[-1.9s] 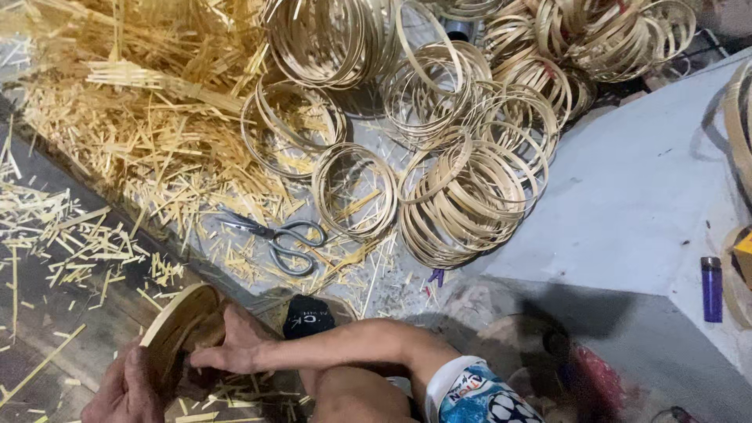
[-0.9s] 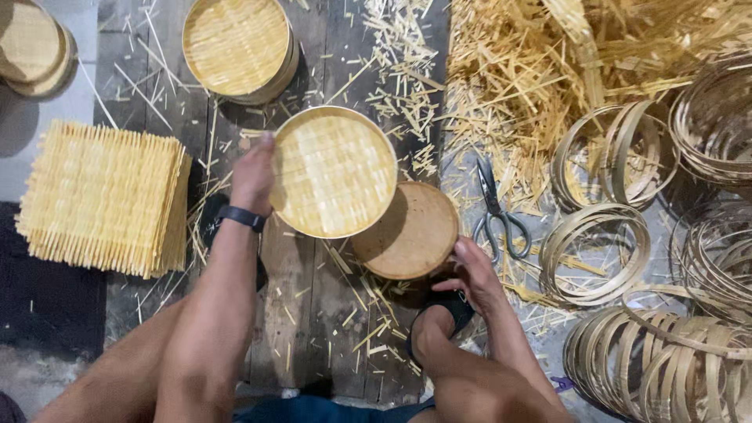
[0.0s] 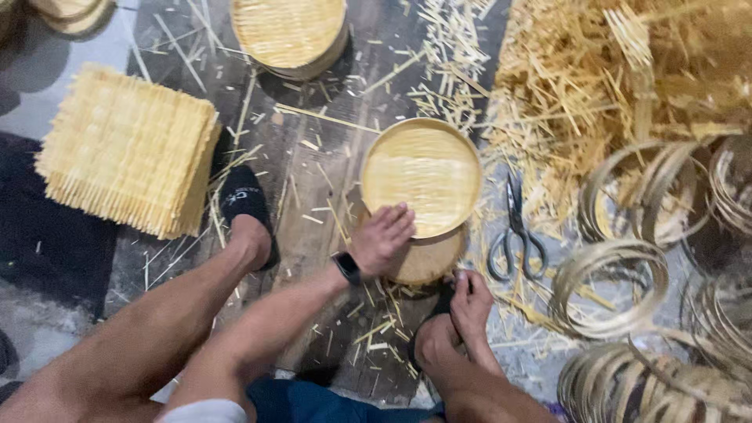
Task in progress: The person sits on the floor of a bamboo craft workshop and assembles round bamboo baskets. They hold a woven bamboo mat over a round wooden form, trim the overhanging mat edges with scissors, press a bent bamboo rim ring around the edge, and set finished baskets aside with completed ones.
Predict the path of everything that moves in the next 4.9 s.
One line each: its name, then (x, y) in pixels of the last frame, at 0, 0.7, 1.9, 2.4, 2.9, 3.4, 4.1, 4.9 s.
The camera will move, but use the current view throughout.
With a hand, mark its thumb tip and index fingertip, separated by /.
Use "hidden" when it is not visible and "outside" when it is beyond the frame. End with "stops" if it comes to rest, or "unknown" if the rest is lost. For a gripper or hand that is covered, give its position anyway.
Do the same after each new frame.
round woven bamboo basket: (421, 177) outside (276, 40) stops
round wooden form: (421, 244) (415, 230) (414, 223) hidden hidden hidden hidden hidden
woven bamboo mat: (125, 148) (125, 148) (15, 81) (424, 232) (393, 214) (400, 222) stops
bamboo rim ring: hidden hidden hidden hidden hidden (680, 208) outside (464, 349)
left hand: (401, 238)/(415, 219) (299, 67)/(307, 41) (50, 138)/(29, 120) (371, 256)/(361, 234) (343, 214)/(340, 205) (324, 202)/(306, 182) (340, 195)/(332, 175) (404, 258)/(415, 275)
right hand: (461, 273)/(458, 274) (458, 265)/(455, 265) (465, 260)/(459, 261) (460, 248)/(466, 235) (442, 229)/(452, 215) (624, 229)/(676, 223) outside (550, 269)/(545, 311)

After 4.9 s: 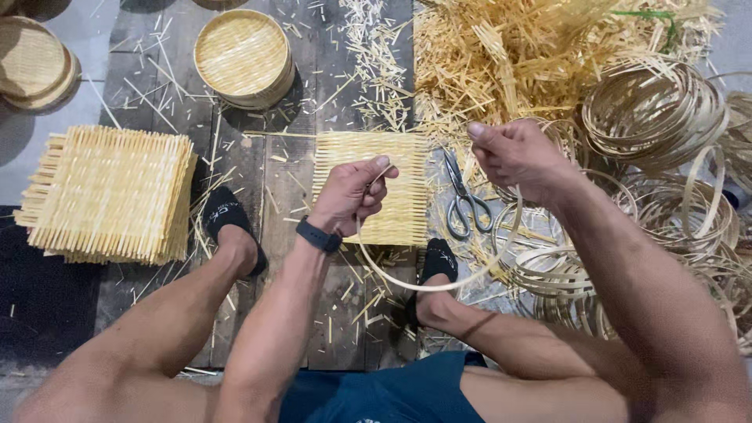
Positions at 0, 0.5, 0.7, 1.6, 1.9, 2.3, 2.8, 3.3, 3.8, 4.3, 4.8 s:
woven bamboo mat: (371, 188) (371, 188) (371, 188) (371, 188) (371, 188) (371, 188) (371, 188) (371, 188) (371, 188) (383, 172) (374, 177)
bamboo rim ring: (438, 211) (421, 145) (412, 133) (388, 175) (380, 177) (372, 185) (371, 189) (370, 189) (370, 187) (378, 180) (373, 179)
left hand: (382, 160)/(392, 176) (400, 197)/(394, 186) (323, 138)/(347, 144) (320, 142)/(326, 162) (312, 148)/(323, 156) (327, 177)/(322, 169) (326, 184)/(322, 177) (328, 184)/(322, 179) (333, 177)/(328, 164) (371, 138)/(370, 138) (370, 138)/(369, 140)
right hand: (472, 126)/(479, 161) (490, 107)/(463, 119) (491, 112)/(467, 121) (457, 135)/(446, 154) (438, 152)/(430, 157) (416, 179)/(421, 172) (415, 185)/(420, 179) (410, 183)/(414, 178) (390, 194)/(402, 174) (353, 234)/(355, 194) (376, 155)/(375, 144)

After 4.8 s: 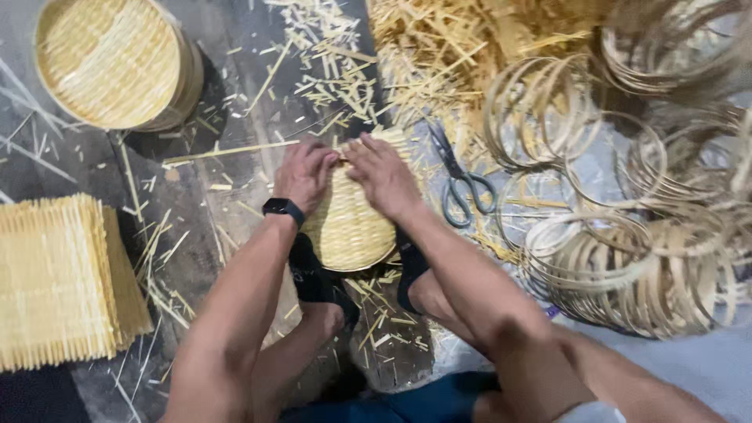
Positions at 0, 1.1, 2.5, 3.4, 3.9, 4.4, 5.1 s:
round wooden form: hidden hidden (357, 204) (368, 212) (361, 224) (363, 222) (369, 217)
metal scissors: (457, 176) (457, 176) (426, 206) (429, 188) (400, 187) (404, 187) (394, 181)
left hand: (335, 156)/(333, 154) (351, 198)/(337, 169) (384, 226)/(350, 175) (372, 245)/(377, 188) (384, 226)/(354, 185) (371, 248)/(375, 201) (383, 220)/(350, 179)
right hand: (348, 180)/(343, 165) (489, 152)/(500, 154) (416, 225)/(433, 236) (440, 194)/(448, 181) (433, 207)/(440, 179) (440, 200)/(440, 185) (433, 195)/(435, 177)

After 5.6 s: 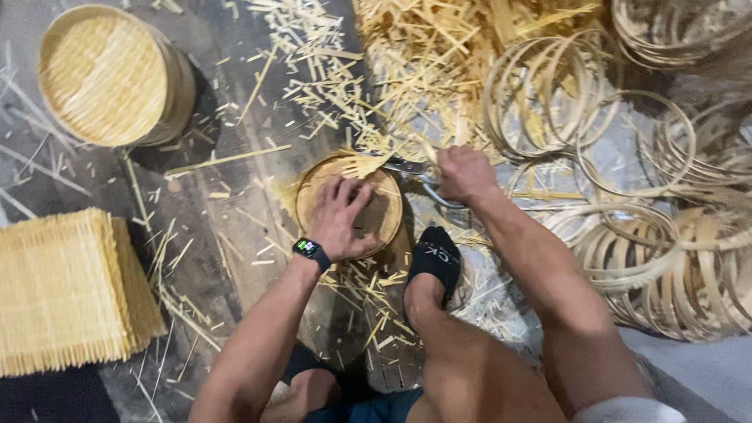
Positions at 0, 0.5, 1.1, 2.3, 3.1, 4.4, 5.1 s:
round wooden form: (350, 209) (349, 207) (350, 205) (349, 209) (348, 211) (362, 199) (337, 181)
woven bamboo mat: (347, 206) (347, 206) (348, 204) (349, 209) (348, 211) (362, 200) (327, 179)
metal scissors: (417, 172) (410, 173) (409, 169) (411, 167) (452, 144) (446, 131) (446, 131)
left hand: (374, 237)/(371, 184) (381, 199)/(334, 173) (381, 221)/(362, 171) (367, 243)/(350, 177) (344, 171)/(324, 152) (320, 215)/(324, 213) (306, 217)/(301, 200)
right hand: (434, 180)/(440, 162) (422, 183)/(440, 161) (434, 175)/(445, 162) (431, 172)/(446, 162) (461, 178)/(480, 148) (402, 212)/(398, 215) (442, 167)/(445, 157)

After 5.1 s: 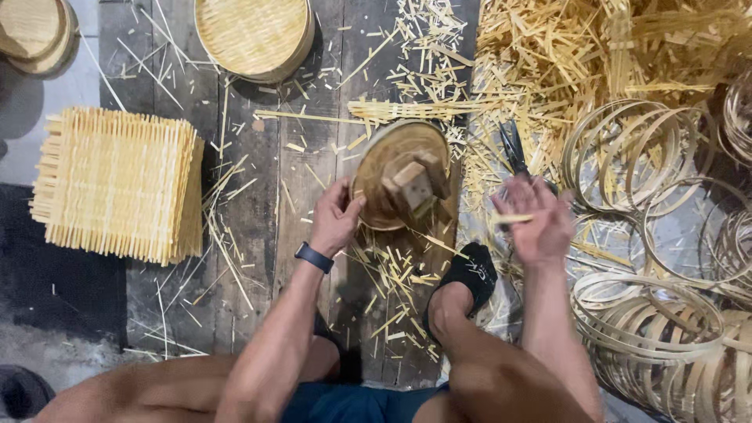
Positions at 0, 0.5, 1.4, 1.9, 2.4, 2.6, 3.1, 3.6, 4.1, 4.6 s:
round wooden form: (405, 179) (446, 185) (481, 218) (481, 227) (486, 228) (479, 223) (418, 177) (413, 182) hidden hidden
woven bamboo mat: (397, 174) (441, 171) (362, 170) (359, 75) outside (248, 14) stops
woven bamboo mat: (113, 184) (113, 184) (113, 184) (113, 184) (113, 184) (113, 184) (113, 184) (113, 173) (411, 187) (398, 196)
left hand: (366, 202)/(365, 185) (422, 184)/(419, 166) (354, 162)/(334, 143) (334, 142)/(344, 127) (267, 72)/(269, 43) (279, 71)/(269, 38) (352, 158)/(339, 145) (143, 171)/(132, 165) (397, 262)/(409, 244) (345, 203)/(340, 194)
right hand: (513, 199)/(512, 190) (428, 216)/(461, 186) (513, 246)/(493, 209) (516, 251)/(494, 224) (522, 250)/(502, 224) (516, 244)/(494, 216) (456, 189)/(446, 186) (449, 207)/(441, 199) (475, 200)/(475, 193) (477, 204)/(485, 198)

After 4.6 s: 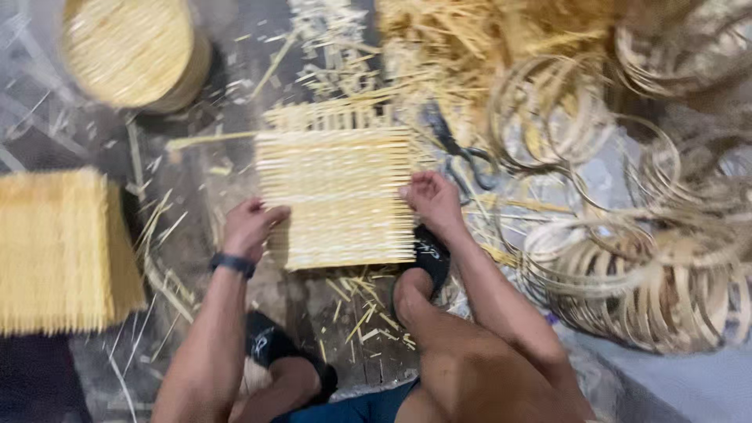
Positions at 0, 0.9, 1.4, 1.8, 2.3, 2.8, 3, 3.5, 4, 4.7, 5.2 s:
bamboo rim ring: hidden (501, 189) (432, 372) (370, 206) (363, 221) (369, 263) (372, 276) (356, 236) (343, 193) stops
left hand: (286, 211)/(281, 203) (439, 226)/(438, 187) (334, 201)/(360, 278) (229, 176)/(277, 191) (231, 207)/(272, 217) (278, 216)/(295, 242) (304, 218)/(302, 251) (259, 190)/(270, 213) (276, 183)/(273, 177) (294, 193)/(288, 197) (291, 195)/(277, 190)
right hand: (414, 182)/(421, 174) (542, 212)/(537, 187) (381, 290)/(374, 291) (367, 303)/(371, 299) (465, 129)/(441, 163) (400, 165)/(400, 197) (380, 187)/(417, 203) (433, 162)/(410, 186) (409, 176)/(410, 165) (397, 184)/(407, 181) (396, 184)/(403, 174)

